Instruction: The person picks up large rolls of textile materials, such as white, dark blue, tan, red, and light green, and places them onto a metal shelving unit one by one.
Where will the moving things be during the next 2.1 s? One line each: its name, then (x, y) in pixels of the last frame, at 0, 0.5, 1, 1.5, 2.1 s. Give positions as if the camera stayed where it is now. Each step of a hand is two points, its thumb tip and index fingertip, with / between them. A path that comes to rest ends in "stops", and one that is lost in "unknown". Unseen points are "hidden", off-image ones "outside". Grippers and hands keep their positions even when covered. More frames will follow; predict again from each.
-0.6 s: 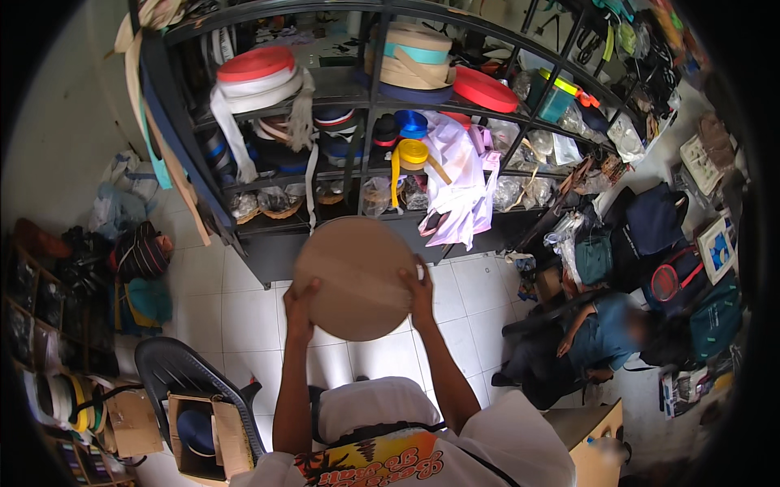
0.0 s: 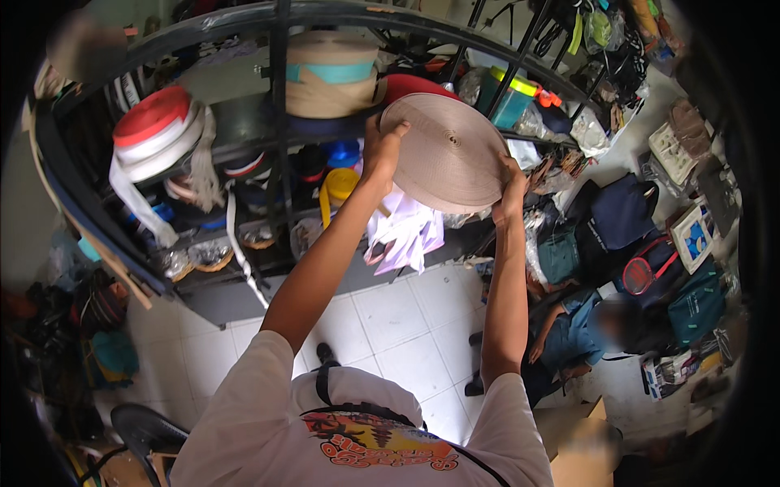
large tan webbing roll: (446, 152) (441, 91) (421, 95) (417, 93) (436, 93)
left hand: (410, 123)/(388, 120) (404, 63)/(401, 68) (385, 85)/(380, 85) (396, 86)/(376, 79) (406, 169)/(397, 160)
right hand: (507, 155)/(494, 149) (481, 87)/(469, 86) (450, 91)/(444, 90) (437, 88)/(434, 84) (398, 180)/(395, 178)

